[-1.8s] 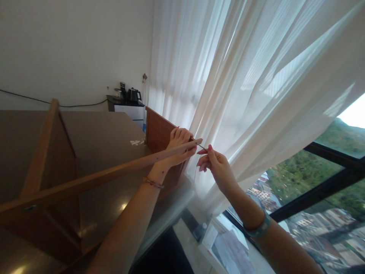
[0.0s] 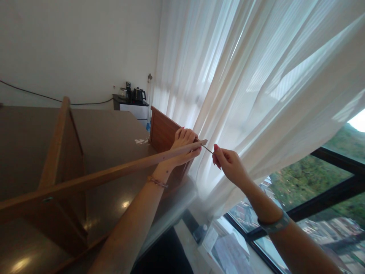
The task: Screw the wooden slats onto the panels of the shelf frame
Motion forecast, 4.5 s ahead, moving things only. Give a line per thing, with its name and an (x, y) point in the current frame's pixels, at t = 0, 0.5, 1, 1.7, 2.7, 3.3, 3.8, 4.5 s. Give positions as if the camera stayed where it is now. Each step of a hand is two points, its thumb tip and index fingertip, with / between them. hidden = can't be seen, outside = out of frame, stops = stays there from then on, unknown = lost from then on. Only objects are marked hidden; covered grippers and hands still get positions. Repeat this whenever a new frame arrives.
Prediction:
right hand: (215, 147)/(215, 165) (218, 143)/(213, 160) (211, 152)/(211, 159) (210, 145)/(210, 168) (215, 144)/(205, 157) (212, 151)/(215, 152) (211, 151)/(212, 160) (211, 146)/(201, 161)

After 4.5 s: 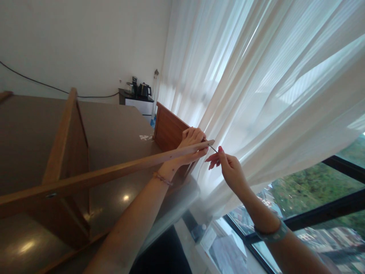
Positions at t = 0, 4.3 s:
wooden shelf frame: (111, 174) (78, 175)

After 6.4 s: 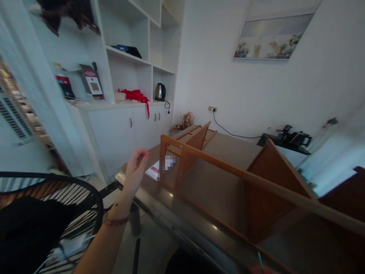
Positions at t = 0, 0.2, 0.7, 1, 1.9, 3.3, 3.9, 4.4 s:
metal hex key: hidden hidden hidden outside outside outside (338, 268) hidden
left hand: (151, 156)/(151, 156) (162, 199)/(160, 195) outside outside outside outside outside outside

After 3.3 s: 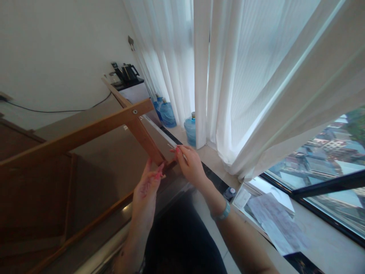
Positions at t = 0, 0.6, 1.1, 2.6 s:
metal hex key: (172, 147) (109, 180) hidden (118, 180)
small metal screw: (162, 176) hidden hidden (151, 185)
left hand: (160, 176)/(162, 177) (113, 217)/(125, 212) (115, 215)/(126, 207) (153, 197)/(151, 202)
right hand: (177, 151)/(174, 159) (117, 181)/(124, 180) (123, 178)/(119, 170) (159, 198)/(156, 208)

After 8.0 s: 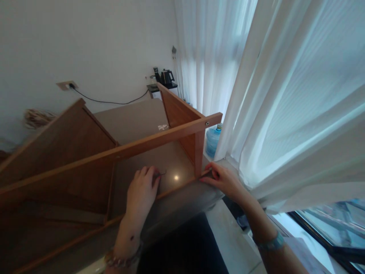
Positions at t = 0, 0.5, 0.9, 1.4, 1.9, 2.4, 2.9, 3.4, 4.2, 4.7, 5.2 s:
metal hex key: (163, 174) hidden hidden hidden (211, 204) (211, 195) (213, 208) (215, 224) hidden hidden (210, 187)
wooden shelf frame: (80, 171) (87, 171) stops
left hand: (157, 176)/(157, 175) (159, 174)/(158, 175) (158, 175)/(160, 176) (203, 211)/(200, 213) (202, 197)/(199, 199) (197, 185)/(192, 182) (213, 224)/(210, 249) (216, 236)/(214, 241) (202, 219)/(201, 231) (197, 201)/(195, 203) (193, 183)/(190, 179)
right hand: (202, 179)/(206, 173) (202, 180)/(205, 172) (208, 177)/(212, 160) (211, 223)/(201, 214) (217, 206)/(216, 211) (219, 195)/(216, 203) (222, 232)/(225, 228) (223, 239)/(216, 230) (215, 232)/(203, 233) (228, 223)/(219, 223) (217, 182)/(210, 184)

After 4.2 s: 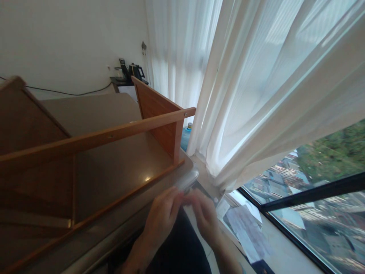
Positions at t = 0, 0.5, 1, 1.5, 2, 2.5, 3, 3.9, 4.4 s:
wooden shelf frame: (51, 156) (51, 156) (51, 156) (51, 156) (51, 156) (51, 156) (51, 156) (51, 156) (59, 153)
left hand: (181, 194)/(180, 205) (176, 181)/(174, 185) (171, 169)/(168, 167) (170, 171)/(169, 169) (170, 170)/(169, 169) (171, 171)/(169, 169) (170, 171)/(169, 169) (185, 147)/(154, 113) (185, 121)/(184, 107)
right hand: (192, 199)/(182, 203) (200, 191)/(194, 195) (191, 165)/(186, 169) (186, 164)/(181, 168) (186, 163)/(180, 166) (186, 162)/(180, 162) (186, 160)/(182, 162) (186, 161)/(187, 164) (186, 161)/(186, 165)

